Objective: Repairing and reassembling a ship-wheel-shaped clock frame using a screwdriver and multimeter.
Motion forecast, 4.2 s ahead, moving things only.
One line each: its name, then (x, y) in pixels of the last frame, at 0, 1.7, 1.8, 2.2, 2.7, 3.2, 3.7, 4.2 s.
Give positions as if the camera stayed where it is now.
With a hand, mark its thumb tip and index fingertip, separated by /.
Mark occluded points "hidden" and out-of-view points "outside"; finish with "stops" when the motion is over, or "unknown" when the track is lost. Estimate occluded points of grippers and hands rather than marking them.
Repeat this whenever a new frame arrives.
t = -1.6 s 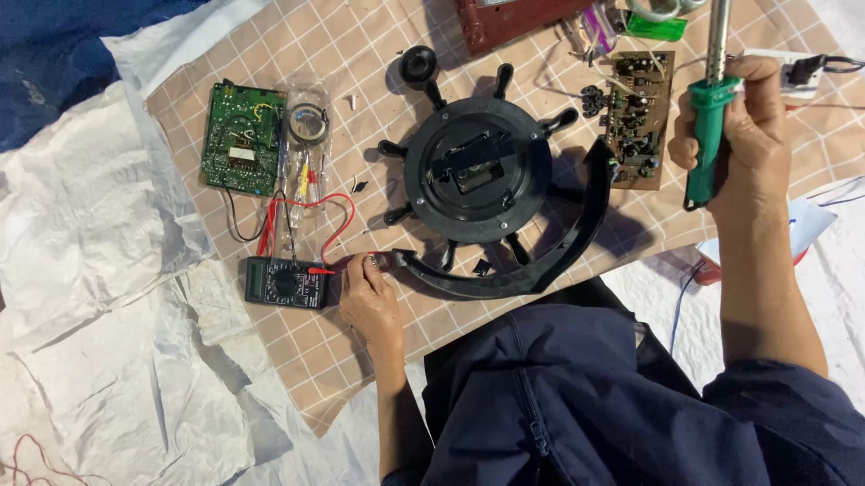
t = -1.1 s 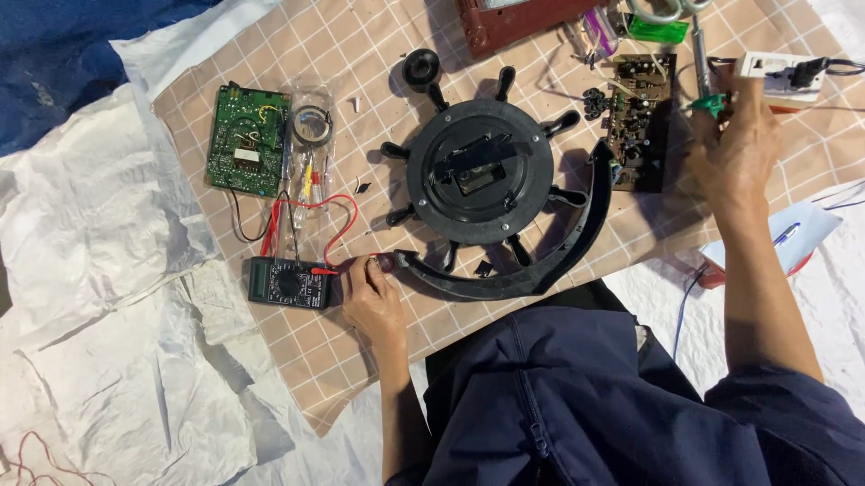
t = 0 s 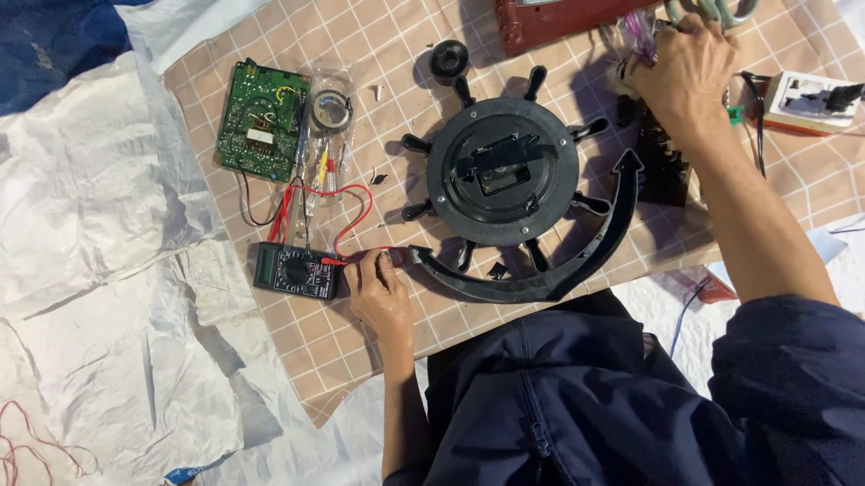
purple-handled screwdriver: (639, 32) hidden (774, 158) (631, 223) (619, 215) (610, 214) (586, 211) (577, 163)
left hand: (383, 259)/(379, 251) (378, 259)/(367, 249) (377, 257)/(364, 245) (377, 261)/(368, 244) (377, 262)/(367, 246) (377, 260)/(366, 245) (374, 259)/(365, 246) (569, 222)/(567, 136)

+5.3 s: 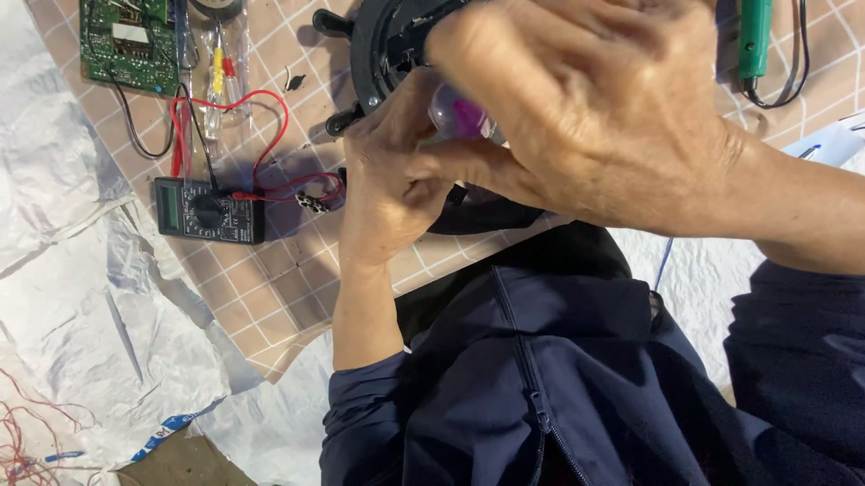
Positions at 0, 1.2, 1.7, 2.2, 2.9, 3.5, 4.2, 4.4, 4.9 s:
purple-handled screwdriver: (462, 112) (484, 120) hidden hidden (470, 137) (480, 126) (484, 153) (469, 147) (462, 135)
left hand: (468, 153)/(474, 117) (510, 176)/(498, 128) (499, 163)/(486, 111) (501, 181)/(479, 124) (490, 158)/(464, 125) (486, 169)/(477, 115) (484, 202)/(480, 141) (469, 196)/(466, 145) (486, 183)/(461, 127)
right hand: (394, 125)/(464, 58) (474, 121)/(460, 138) (503, 93)/(483, 121) (467, 126)/(458, 136) (418, 156)/(449, 94) (434, 176)/(449, 106) (453, 190)/(450, 148) (445, 212)/(462, 110) (429, 191)/(448, 92)

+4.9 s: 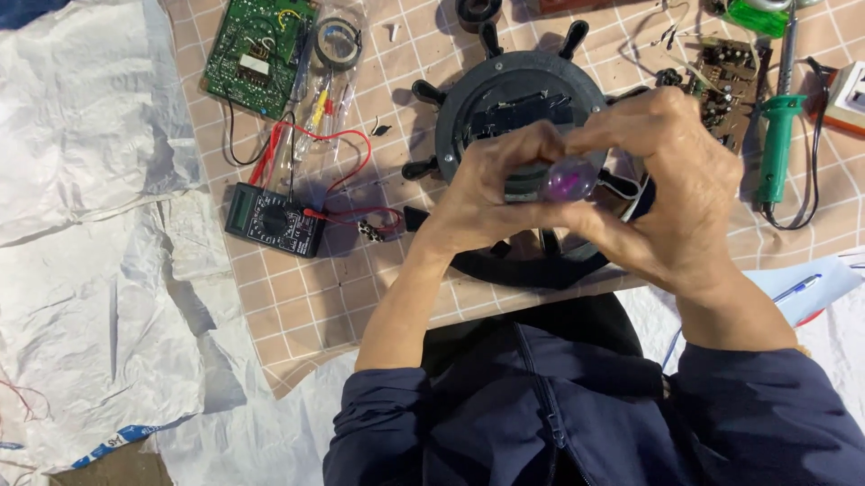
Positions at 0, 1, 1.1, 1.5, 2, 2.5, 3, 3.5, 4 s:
purple-handled screwdriver: (569, 181) (591, 165) (584, 164) (572, 168) (573, 161) (572, 158) (590, 154) (581, 154) (579, 160)
left hand: (576, 222)/(562, 175) (562, 198)/(589, 151) (559, 201)/(579, 154) (559, 214)/(564, 171) (562, 209)/(576, 164) (568, 217)/(580, 153) (562, 194)/(578, 157) (567, 202)/(572, 165) (574, 213)/(575, 159)
right hand: (535, 217)/(574, 146) (556, 183)/(568, 120) (545, 182)/(588, 110) (534, 196)/(577, 109) (554, 179)/(601, 96) (569, 173)/(611, 90) (576, 179)/(606, 86) (559, 190)/(613, 57) (555, 185)/(595, 82)

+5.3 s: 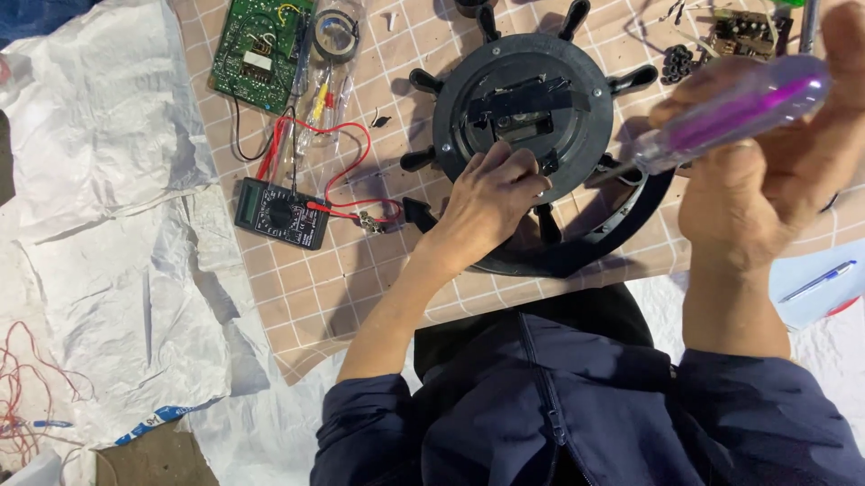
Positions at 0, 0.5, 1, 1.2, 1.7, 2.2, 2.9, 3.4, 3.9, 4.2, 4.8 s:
purple-handled screwdriver: (710, 121) (758, 99) (739, 114) (742, 109) (726, 105) (767, 135) (697, 76) (691, 76) (692, 87) (698, 84) (710, 74)
left hand: (537, 190)/(542, 188) (523, 197)/(523, 190) (321, 103)/(318, 93) (317, 98)/(316, 82) (435, 161)/(437, 140) (544, 300)/(537, 248) (481, 291)/(500, 262) stops
right hand: (718, 131)/(845, 36) (805, 98)/(837, 46) (793, 102)/(797, 58) (794, 91)/(800, 55) (760, 97)/(792, 25) (768, 142)/(860, 88) (682, 85)/(760, 29) (682, 81)/(753, 28) (685, 91)/(760, 41) (693, 91)/(768, 35) (699, 83)/(782, 21)

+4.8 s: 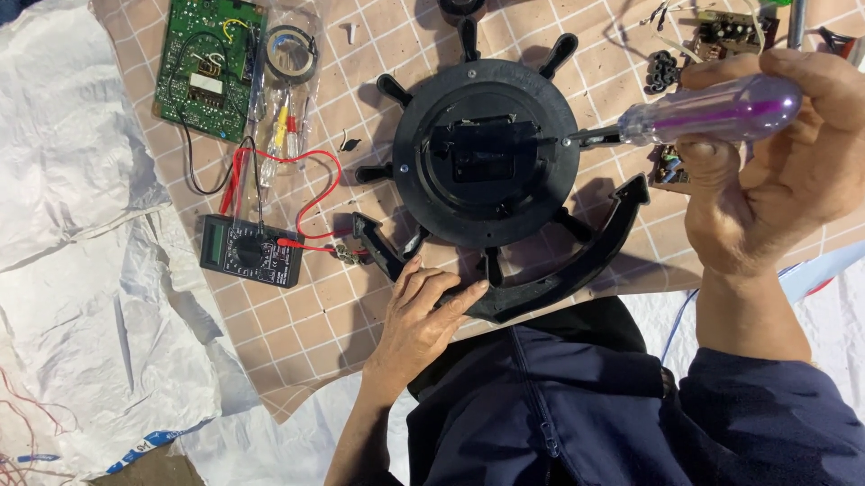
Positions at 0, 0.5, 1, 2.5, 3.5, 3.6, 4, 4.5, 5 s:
purple-handled screwdriver: (696, 115) (691, 112) (700, 110) (653, 155) (639, 121) (631, 112) (640, 52) (644, 40) (628, 103)
left hand: (465, 313)/(483, 285) (465, 310)/(484, 285) (467, 310)/(484, 284) (468, 311)/(485, 283) (491, 304)/(489, 257) (509, 256)/(495, 201) (621, 120)/(632, 52) (623, 106)/(618, 74) (624, 140)/(623, 111)
right hand: (683, 119)/(780, 63) (678, 113)/(768, 62) (681, 118)/(781, 56) (623, 152)/(687, 123) (603, 119)/(680, 75) (590, 122)/(656, 63) (592, 88)/(668, 12) (597, 26)/(648, 4) (626, 118)/(600, 78)

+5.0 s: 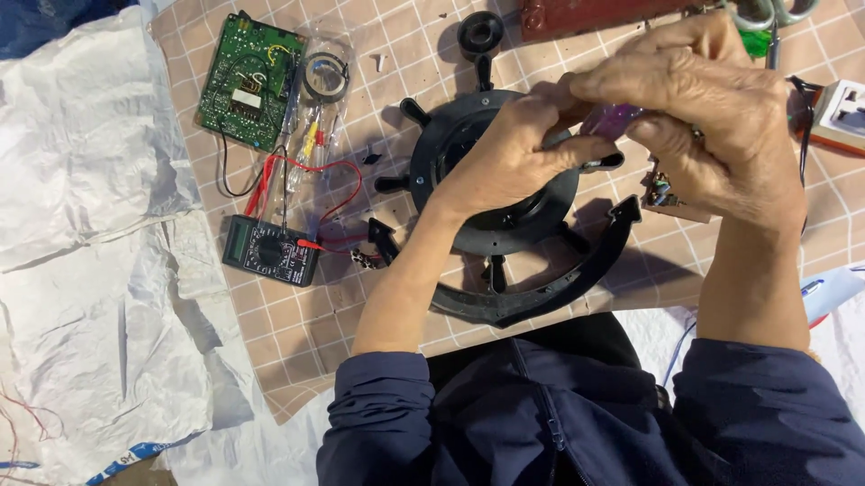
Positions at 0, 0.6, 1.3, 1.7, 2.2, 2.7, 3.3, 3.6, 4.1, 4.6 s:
purple-handled screwdriver: (611, 120) (616, 85) (604, 94) (621, 85) (616, 98) (612, 99) (608, 86) (618, 94) (611, 96) (612, 82)
left hand: (608, 153)/(608, 130) (613, 132)/(622, 94) (622, 138)/(599, 102) (619, 135)/(615, 82) (626, 147)/(613, 92) (625, 145)/(617, 92) (614, 138)/(620, 87) (625, 147)/(619, 94) (623, 153)/(622, 98) (615, 139)/(621, 80)
right hand: (609, 129)/(588, 97) (623, 88)/(615, 42) (558, 124)/(615, 48) (578, 113)/(619, 50) (576, 118)/(607, 65) (569, 116)/(609, 71) (596, 92)/(618, 46) (573, 112)/(609, 62) (593, 105)/(617, 55) (607, 88)/(638, 35)

